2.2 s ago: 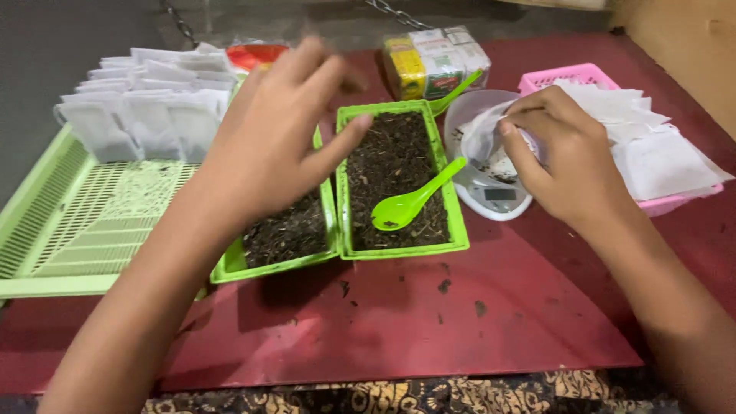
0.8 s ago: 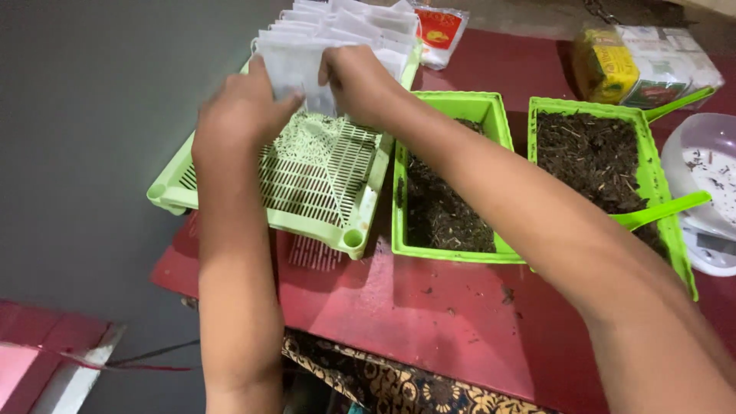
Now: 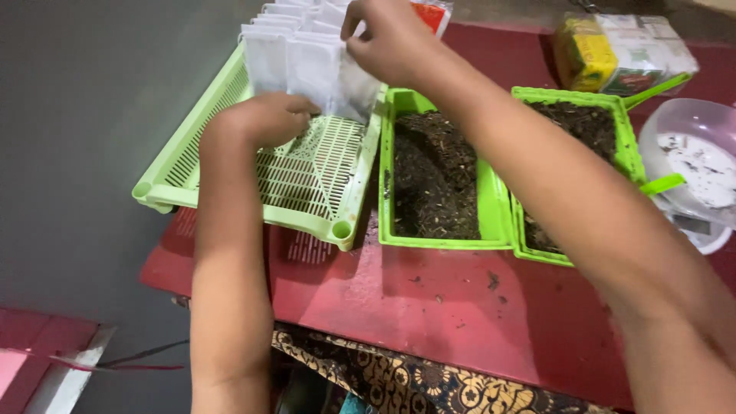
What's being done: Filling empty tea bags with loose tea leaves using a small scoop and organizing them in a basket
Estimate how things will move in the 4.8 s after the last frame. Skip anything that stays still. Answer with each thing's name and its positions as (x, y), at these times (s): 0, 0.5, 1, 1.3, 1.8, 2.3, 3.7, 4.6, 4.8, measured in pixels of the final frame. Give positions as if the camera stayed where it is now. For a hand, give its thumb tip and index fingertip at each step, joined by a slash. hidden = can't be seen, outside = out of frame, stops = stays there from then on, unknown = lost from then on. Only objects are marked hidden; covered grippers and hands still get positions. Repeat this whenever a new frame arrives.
empty white tea bag: hidden hidden hidden hidden outside outside (678, 177) (651, 155) (661, 130)
left hand: (301, 120)/(321, 115) (345, 99)/(348, 77) (733, 204)/outside outside outside outside (664, 148)/(686, 126) (602, 189)/(681, 138) (564, 177)/(543, 131)

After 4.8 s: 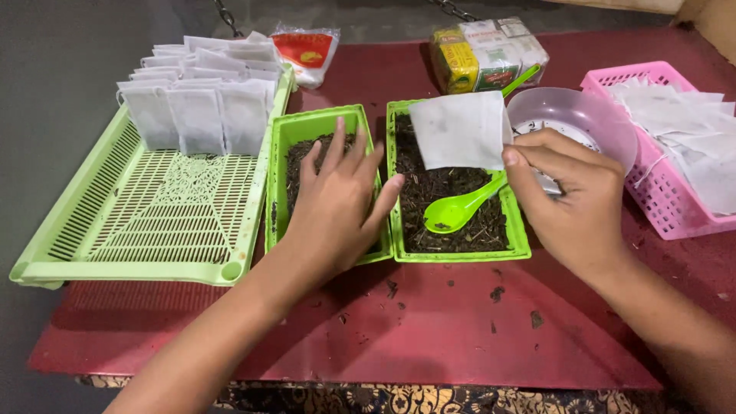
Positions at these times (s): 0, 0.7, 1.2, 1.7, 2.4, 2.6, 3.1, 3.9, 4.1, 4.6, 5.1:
empty white tea bag: (460, 131) (456, 145) (424, 162) (418, 177) (439, 193) (435, 181) (435, 217) (424, 195) (395, 184) (389, 188) (388, 184)
green plastic scoop: (462, 206) (462, 206) (462, 206) (462, 206) (462, 206) (462, 206) (462, 206) (462, 206) (462, 206) (468, 199) (486, 148)
left hand: (401, 184)/(383, 144) (394, 208)/(402, 150) (432, 189)/(386, 100) (444, 203)/(421, 197) (429, 201)/(425, 198) (441, 219)/(441, 160) (438, 248)/(456, 156) (418, 228)/(438, 147) (379, 193)/(411, 139) (396, 218)/(404, 143) (407, 221)/(397, 132)
right hand: (510, 149)/(502, 165) (483, 164)/(481, 154) (470, 196)/(458, 178) (455, 212)/(443, 198) (470, 195)/(456, 188) (470, 193)/(457, 188) (463, 220)/(447, 210) (480, 186)/(469, 170) (499, 168)/(497, 145) (503, 183)/(512, 168) (514, 145)/(527, 141)

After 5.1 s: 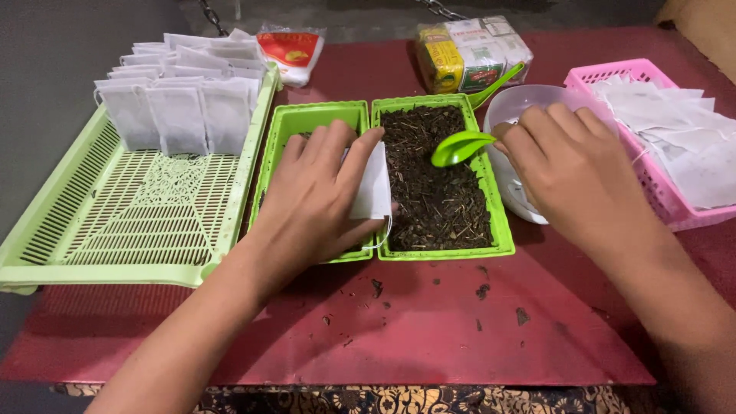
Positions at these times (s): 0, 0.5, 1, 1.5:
green plastic scoop: (466, 146) (443, 161) (445, 176) (443, 174)
left hand: (388, 221)/(376, 130) (354, 166)/(368, 125) (353, 188)/(372, 119) (356, 188)/(377, 123)
right hand: (495, 143)/(508, 139) (506, 174)/(468, 143) (482, 177)/(459, 157) (471, 173)/(459, 159)

